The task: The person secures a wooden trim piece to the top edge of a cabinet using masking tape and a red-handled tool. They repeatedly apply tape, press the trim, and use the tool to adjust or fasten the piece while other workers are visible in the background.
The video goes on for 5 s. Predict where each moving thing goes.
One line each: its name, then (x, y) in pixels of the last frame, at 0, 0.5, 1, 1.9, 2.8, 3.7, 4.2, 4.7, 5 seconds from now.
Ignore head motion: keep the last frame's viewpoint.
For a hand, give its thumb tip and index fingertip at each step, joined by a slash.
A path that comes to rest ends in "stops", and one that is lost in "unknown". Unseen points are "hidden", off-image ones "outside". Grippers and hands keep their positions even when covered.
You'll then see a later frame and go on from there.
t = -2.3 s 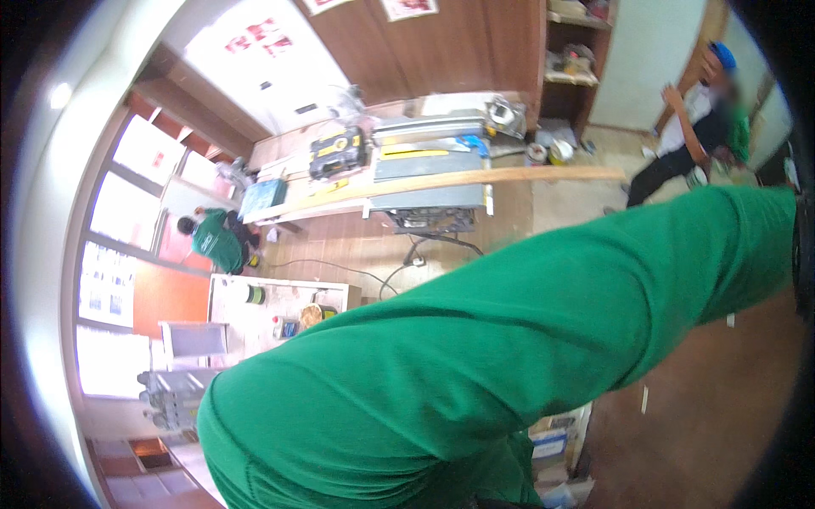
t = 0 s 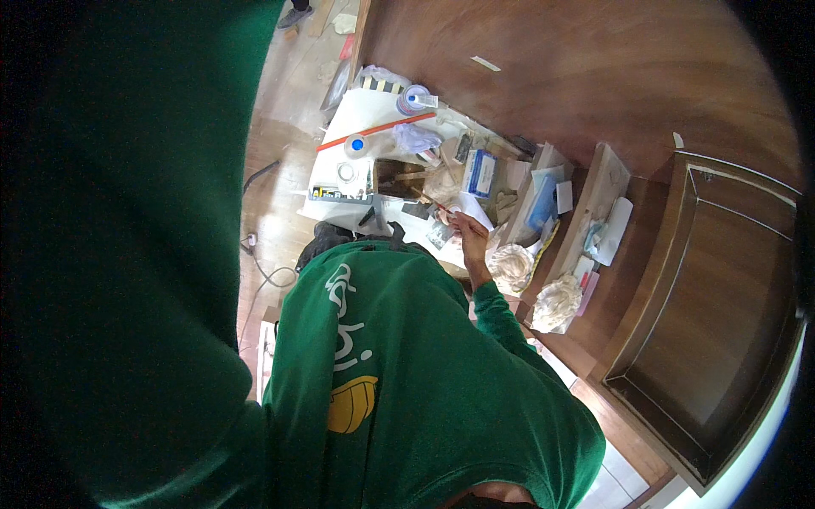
thin red-handled paintbrush: (437, 204) (441, 215) (442, 219) (480, 174) hidden hidden hidden hidden hidden
right hand: (459, 218)/(455, 213) (463, 226)/(458, 223) (462, 229)/(459, 227) (505, 228)/(490, 205) unknown

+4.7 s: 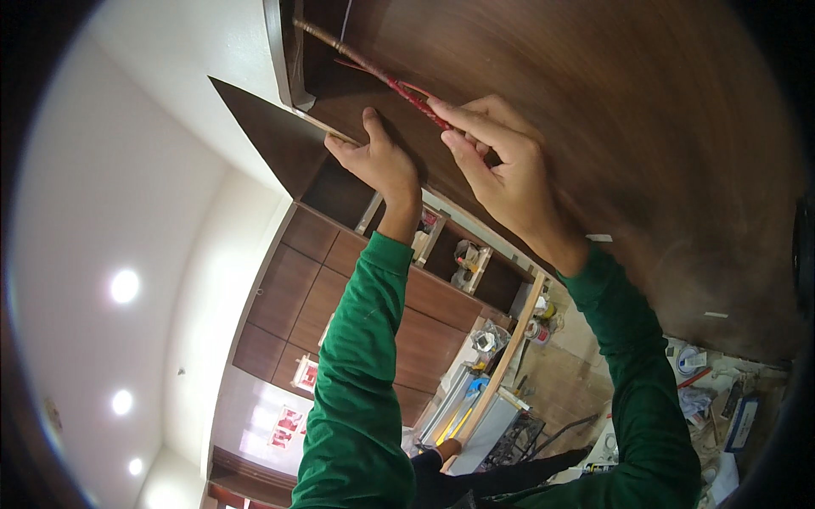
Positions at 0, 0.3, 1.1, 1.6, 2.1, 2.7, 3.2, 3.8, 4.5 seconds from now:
thin red-handled paintbrush: (392, 83) (387, 66) (379, 69) (376, 85) (372, 102) (395, 122) (378, 102) (368, 108) (371, 107)
right hand: (449, 135)/(434, 98) (443, 123)/(430, 85) (438, 123)/(424, 90) (434, 134)/(418, 103) (430, 144)/(412, 117) (456, 152)/(435, 130) (439, 109)/(419, 92) (430, 112)/(410, 93) (436, 117)/(409, 96)

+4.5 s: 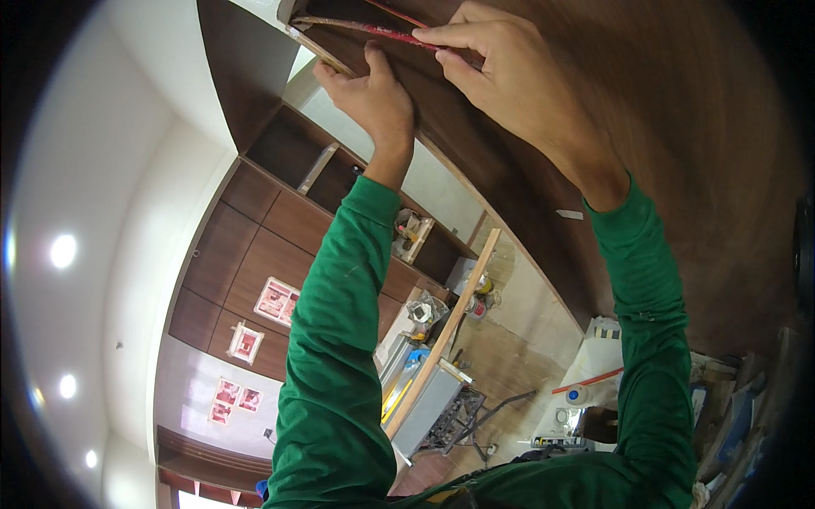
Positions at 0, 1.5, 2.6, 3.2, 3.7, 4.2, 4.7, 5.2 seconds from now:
thin red-handled paintbrush: (387, 32) (390, 34) (394, 24) (411, 15) (428, 25) (415, 27) (394, 30) (380, 44)
right hand: (457, 56)/(431, 30) (457, 56)/(431, 32) (460, 49)/(435, 22) (475, 48)/(456, 19) (468, 67)/(457, 36) (459, 76)/(449, 43) (442, 77)/(428, 47) (430, 80)/(416, 56)

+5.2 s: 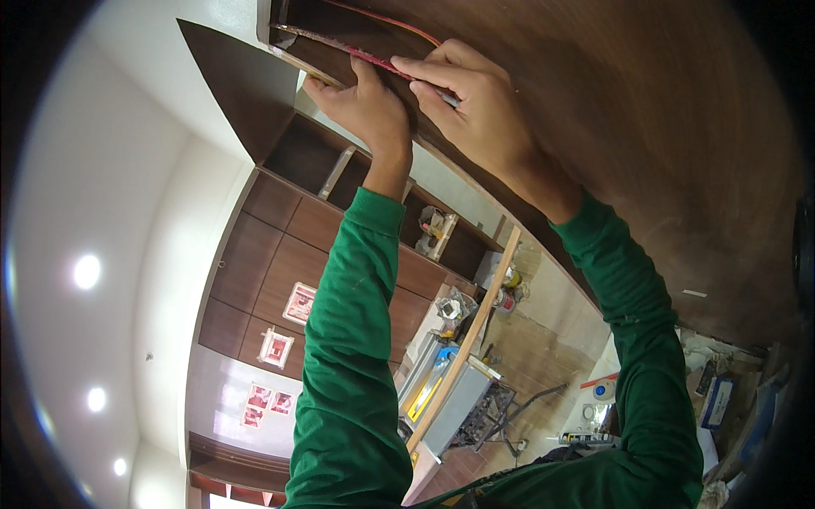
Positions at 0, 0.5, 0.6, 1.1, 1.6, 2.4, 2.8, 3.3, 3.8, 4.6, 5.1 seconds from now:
thin red-handled paintbrush: (364, 55) (378, 55) (376, 50) (367, 51) (366, 43) (387, 34) (372, 49) (375, 36) (386, 22) (413, 0) outside
right hand: (421, 84)/(403, 62) (436, 75)/(421, 56) (434, 69)/(419, 49) (431, 65)/(412, 44) (425, 62)/(404, 40) (451, 63)/(429, 38) (433, 66)/(412, 47) (437, 56)/(417, 37) (451, 50)/(432, 28) (485, 38)/(458, 5) (502, 30)/outside

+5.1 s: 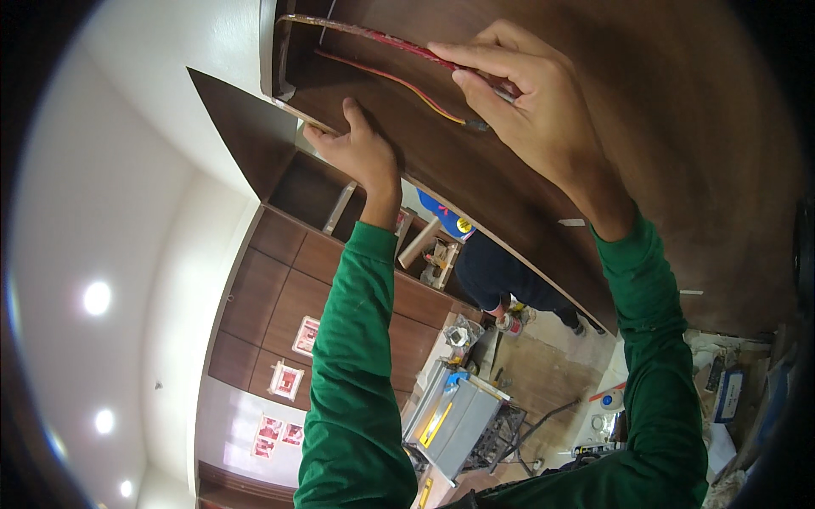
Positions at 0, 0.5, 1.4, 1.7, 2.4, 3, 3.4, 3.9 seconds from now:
thin red-handled paintbrush: (399, 43) (409, 31) (425, 38) (410, 43) (399, 45) (372, 58) (367, 69) (365, 96)
right hand: (462, 75)/(442, 49) (477, 66)/(456, 39) (481, 93)/(467, 57) (449, 102)/(441, 65) (439, 108)/(431, 70) (421, 115)/(411, 80) (414, 123)/(400, 84) (415, 141)/(399, 110)

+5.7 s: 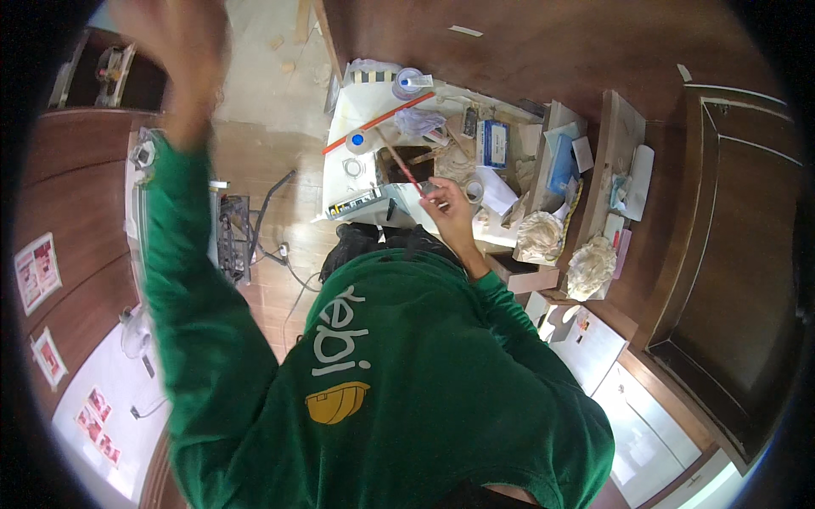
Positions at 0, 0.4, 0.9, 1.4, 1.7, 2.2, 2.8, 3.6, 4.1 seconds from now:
thin red-handled paintbrush: (405, 168) (309, 198) (252, 302) (291, 320) (288, 315) (301, 320) (303, 318) (305, 319) (304, 309)
left hand: outside (327, 190)/(345, 184) (252, 289)/(260, 283) (292, 312)/(300, 309) (290, 306)/(299, 302) (304, 312)/(312, 308) (307, 311)/(314, 306) (308, 309)/(317, 306) (309, 303)/(317, 300)
right hand: (420, 204)/(430, 182) (349, 223)/(349, 208) (416, 165)/(424, 155) (419, 173)/(427, 174) (420, 166)/(432, 166) (414, 168)/(426, 168) (422, 159)/(432, 159) (422, 160)/(431, 158) (415, 157)/(423, 156)

